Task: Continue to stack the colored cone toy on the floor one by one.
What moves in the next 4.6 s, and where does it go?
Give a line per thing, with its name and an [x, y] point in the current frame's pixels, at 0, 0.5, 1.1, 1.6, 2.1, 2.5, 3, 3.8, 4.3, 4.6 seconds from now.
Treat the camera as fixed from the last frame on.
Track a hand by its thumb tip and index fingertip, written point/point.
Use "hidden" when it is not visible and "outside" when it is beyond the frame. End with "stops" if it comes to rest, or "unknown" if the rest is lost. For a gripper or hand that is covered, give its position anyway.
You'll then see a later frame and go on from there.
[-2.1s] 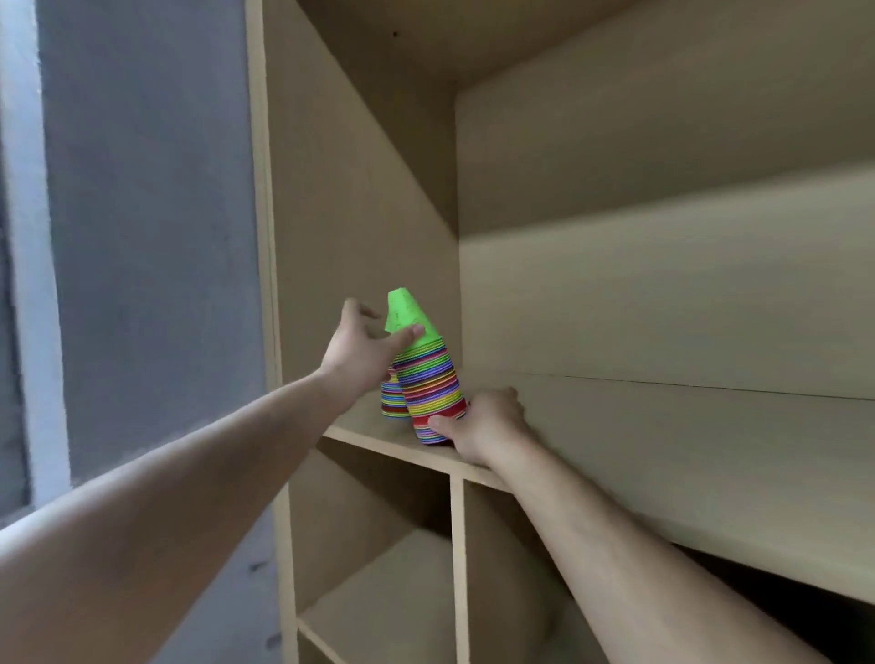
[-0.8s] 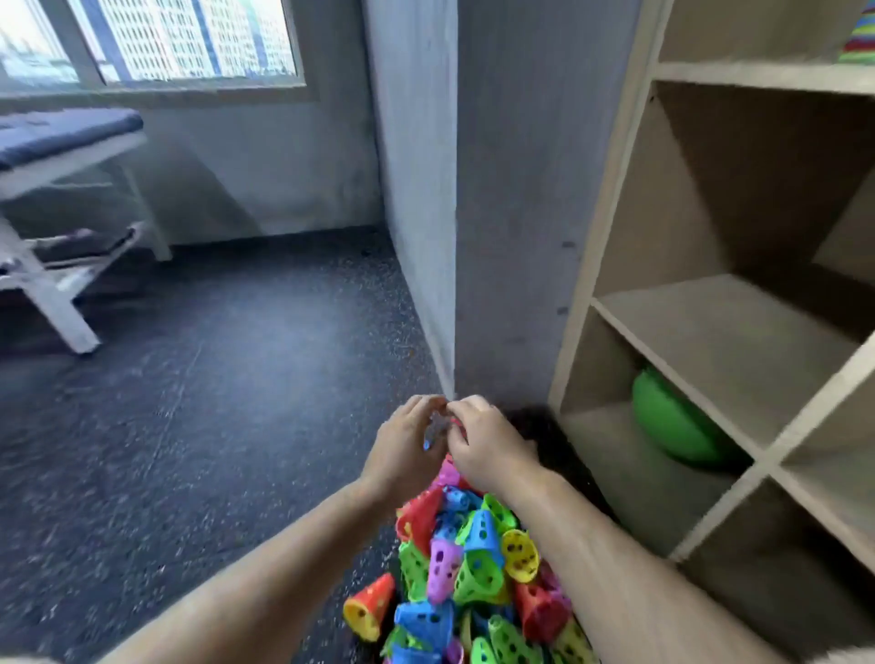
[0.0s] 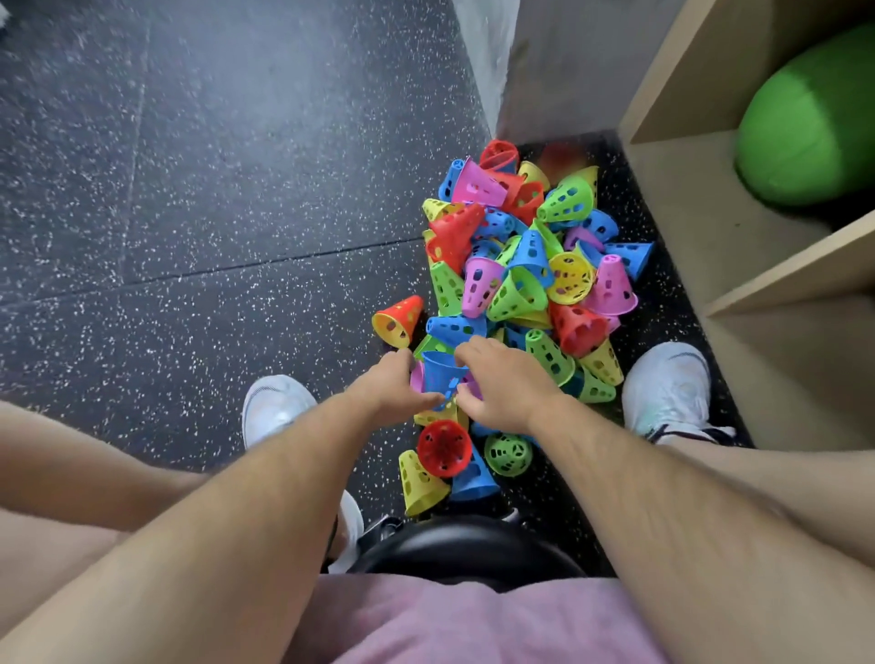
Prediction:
red and pink nested cones: [444, 448] [444, 449] [429, 440] [412, 404] [383, 343] [380, 353] [392, 374] [398, 380] [383, 371] [360, 366]
yellow perforated cone: [420, 483] [420, 483] [423, 493] [392, 449] [374, 381] [368, 380] [382, 392] [388, 401] hidden hidden
blue perforated cone: [440, 372] [440, 372] [440, 372] [440, 372] [438, 376] [436, 378] [434, 381] [436, 380] [392, 349] [362, 351]
left hand: [441, 400]/[412, 379] [437, 459]/[405, 416] [435, 506]/[414, 450] [395, 435]/[390, 435] [368, 353]/[389, 373] [396, 357]/[392, 345] [414, 391]/[387, 361] [421, 401]/[390, 363] [415, 394]/[385, 361] [396, 376]/[366, 339]
right hand: [459, 384]/[462, 364] [459, 449]/[441, 426] [439, 469]/[444, 426] [417, 406]/[435, 396] [390, 364]/[399, 350] [389, 380]/[388, 353] [438, 394]/[433, 366] [448, 354]/[454, 356] [411, 345]/[412, 342] [379, 368]/[375, 359]

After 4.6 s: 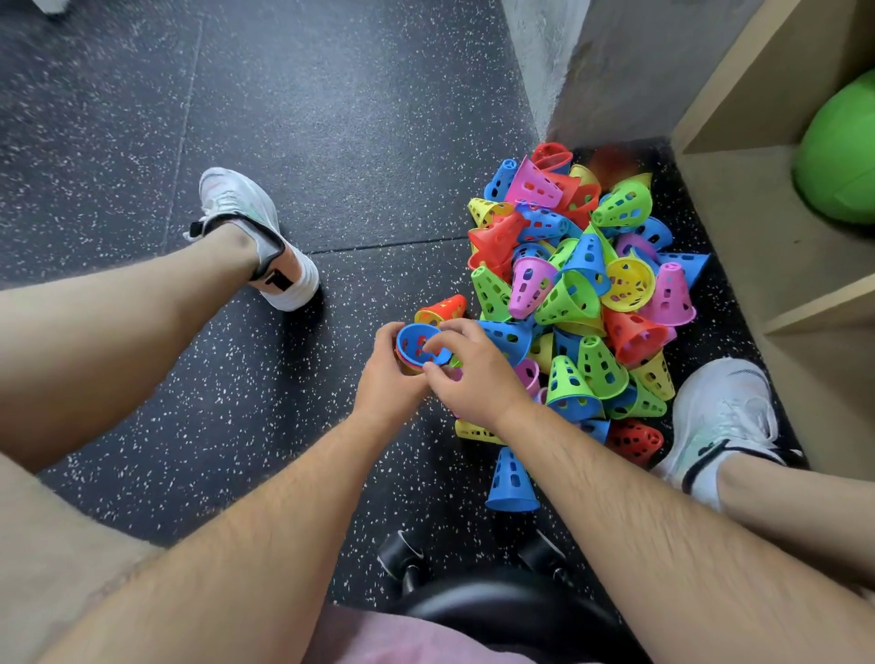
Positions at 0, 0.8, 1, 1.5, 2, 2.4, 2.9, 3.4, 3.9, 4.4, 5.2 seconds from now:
blue perforated cone: [421, 345] [388, 351] [392, 351] [416, 366] hidden hidden hidden hidden hidden hidden hidden
orange and yellow nested cones: [442, 311] [427, 315] [431, 305] [446, 354] [454, 378] [450, 367] [446, 370] [434, 377] hidden hidden hidden
blue perforated cone: [506, 338] [506, 338] [506, 338] [506, 338] [506, 338] [506, 338] [494, 346] [470, 364] [455, 394] [460, 410] [442, 406]
yellow perforated cone: [479, 431] [479, 431] [479, 431] [479, 431] [479, 431] [479, 431] [479, 431] [479, 431] [479, 431] [485, 428] [464, 382]
left hand: [447, 375]/[415, 335] [422, 379]/[389, 343] [425, 377]/[393, 342] [451, 387]/[427, 344] [472, 413]/[446, 364] [471, 401]/[443, 351] [464, 403]/[439, 355] [456, 407]/[431, 366] [471, 423]/[444, 374] [467, 443]/[446, 390] [465, 434]/[433, 393]
right hand: [430, 365]/[426, 356] [431, 323]/[439, 303] [407, 323]/[444, 295] [431, 364]/[456, 316] [473, 359]/[486, 342] [532, 338]/[544, 327] [524, 341]/[524, 347] [498, 352]/[494, 352] [488, 403]/[484, 391] [509, 417]/[520, 423] [485, 386]/[490, 385]

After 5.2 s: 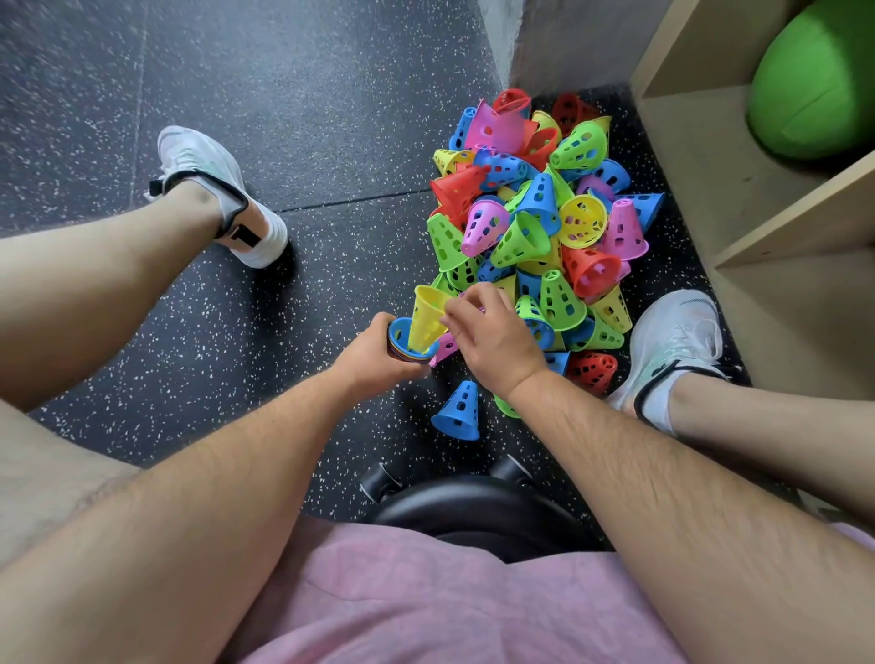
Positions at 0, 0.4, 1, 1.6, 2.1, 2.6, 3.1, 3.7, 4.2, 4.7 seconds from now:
yellow perforated cone: [428, 318] [409, 331] [389, 331] [396, 332] hidden hidden hidden hidden hidden hidden
pink perforated cone: [444, 348] [444, 348] [424, 334] [413, 297] [431, 364] [427, 368] [412, 351] hidden hidden hidden
blue perforated cone: [458, 412] [458, 412] [458, 412] [458, 412] [470, 417] [468, 417] [460, 329] [436, 329] [436, 320] [424, 308]
pink perforated cone: [478, 311] [478, 311] [478, 311] [478, 311] [478, 311] [478, 311] [476, 306] [474, 301] [478, 288] [460, 257]
left hand: [433, 367]/[402, 333] [422, 361]/[398, 324] [404, 360]/[377, 327] [412, 363]/[386, 327] [431, 401]/[420, 353] [428, 403]/[417, 353] [418, 386]/[400, 342] [445, 364]/[426, 322] [446, 357]/[425, 318] [438, 345]/[413, 309]
right hand: [446, 316]/[452, 318] [448, 340]/[440, 333] [462, 348]/[437, 341] [436, 309]/[436, 305] [461, 415]/[468, 393] [474, 406]/[469, 393] [481, 307]/[479, 307] [485, 299]/[482, 289] [486, 303]/[489, 298] [473, 279]/[474, 278]

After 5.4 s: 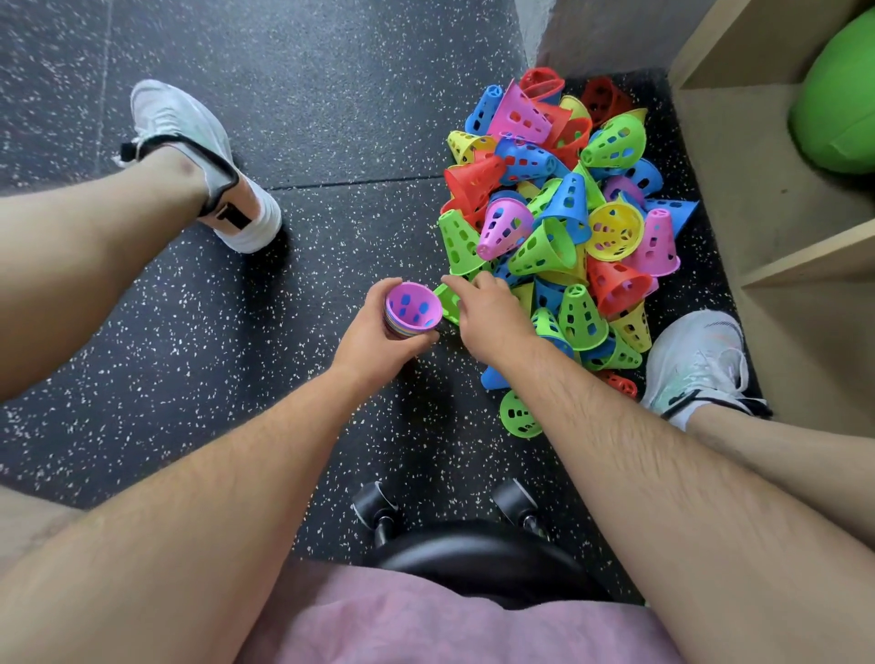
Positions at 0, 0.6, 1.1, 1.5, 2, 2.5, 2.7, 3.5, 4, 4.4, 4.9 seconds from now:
green perforated cone: [448, 301] [470, 307] [452, 280] [437, 287] [418, 277] [416, 277] [420, 283] hidden hidden hidden hidden
green perforated cone: [461, 242] [461, 242] [461, 242] [461, 242] [457, 248] [462, 251] [458, 254] [446, 294] [461, 270] [492, 359] [470, 355]
red perforated cone: [473, 179] [473, 179] [473, 179] [473, 179] [473, 179] [401, 167] [394, 148] [492, 97] stops
left hand: [435, 339]/[405, 286] [435, 342]/[407, 287] [449, 335]/[423, 286] [454, 320]/[427, 274] [438, 311]/[409, 263] [438, 312]/[409, 264] [440, 319]/[413, 267] [460, 331]/[450, 280] [474, 315]/[459, 264] [501, 401]/[486, 342] [476, 392]/[457, 338]
right hand: [466, 309]/[447, 273] [483, 311]/[481, 310] [457, 292]/[456, 285] [464, 294]/[465, 276] [458, 279]/[466, 207] [450, 263]/[460, 223] [444, 261]/[451, 216] [417, 255]/[454, 255] [461, 262]/[472, 243] [534, 368]/[545, 357] [516, 374]/[527, 378]

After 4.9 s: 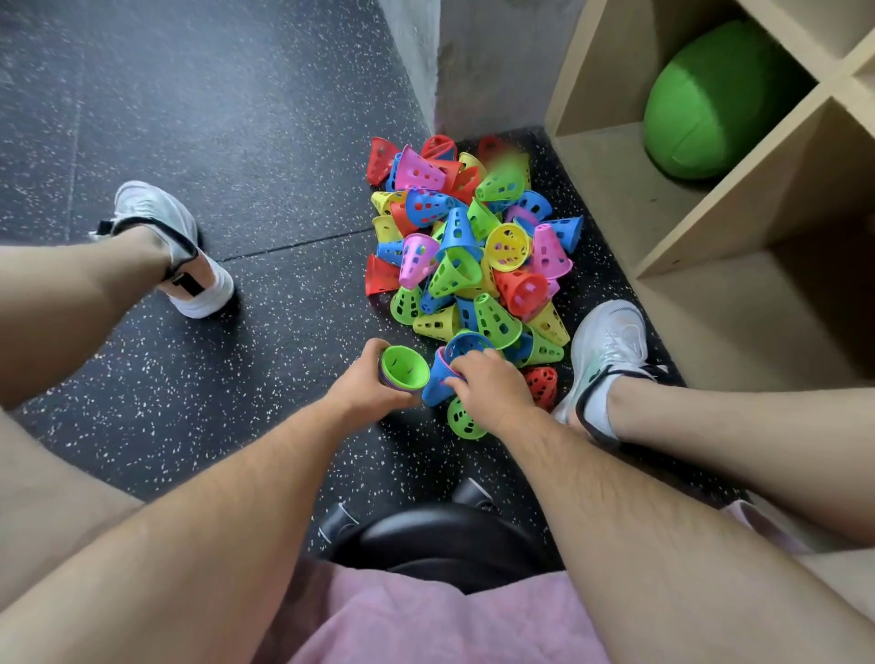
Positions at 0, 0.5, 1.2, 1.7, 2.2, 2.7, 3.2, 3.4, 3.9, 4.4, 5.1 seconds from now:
green perforated cone: [405, 367] [379, 361] hidden hidden hidden hidden hidden hidden hidden hidden hidden
blue and pink nested cones: [440, 379] [424, 335] [411, 344] [422, 372] [407, 361] [411, 360] hidden hidden hidden hidden hidden
green perforated cone: [466, 418] [466, 418] [466, 418] [467, 418] [464, 371] [438, 317] [418, 356] [420, 356] [419, 356] [409, 354] hidden
green perforated cone: hidden hidden [463, 324] [463, 324] [463, 324] [463, 324] [463, 324] [462, 322] [460, 318] [420, 316] [397, 322]
left hand: [415, 399]/[392, 355] [396, 389]/[367, 352] [428, 378]/[400, 339] [432, 412]/[413, 367] [417, 397]/[396, 354] [422, 397]/[400, 354] [423, 394]/[405, 351] [428, 394]/[409, 349] [429, 395]/[407, 347] [425, 389]/[400, 348] [428, 349]/[395, 311]
right hand: [446, 377]/[459, 380] [436, 327]/[437, 324] [435, 355]/[436, 346] [463, 426]/[463, 394] [459, 377]/[477, 354] [423, 337]/[453, 303] [453, 352]/[456, 340] [454, 346]/[452, 328] [473, 321]/[471, 300] [442, 312]/[437, 308] [428, 312]/[420, 309]

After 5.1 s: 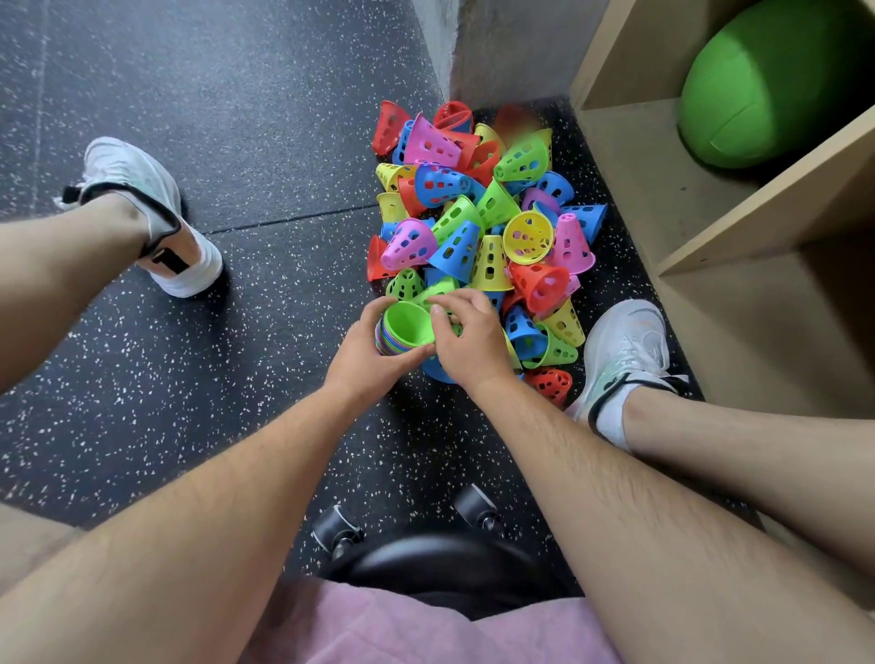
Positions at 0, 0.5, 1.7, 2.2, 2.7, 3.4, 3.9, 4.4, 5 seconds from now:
green perforated cone: [437, 292] [441, 303] [414, 337] [412, 341] [420, 335] hidden hidden hidden hidden
blue perforated cone: [437, 368] [437, 368] [437, 368] [449, 366] [478, 305] [452, 344] [486, 371] [484, 369] [475, 370]
left hand: [437, 351]/[401, 304] [428, 352]/[397, 307] [435, 365]/[409, 314] [433, 368]/[408, 319] [442, 362]/[411, 311] [468, 384]/[446, 309] [468, 366]/[459, 341] [487, 400]/[475, 322] [488, 400]/[470, 339]
right hand: [438, 309]/[429, 303] [449, 316]/[441, 311] [458, 353]/[447, 332] [461, 372]/[452, 346] [458, 308]/[492, 292] [437, 358]/[461, 326] [487, 334]/[497, 342] [490, 351]/[480, 334] [513, 369]/[527, 376]

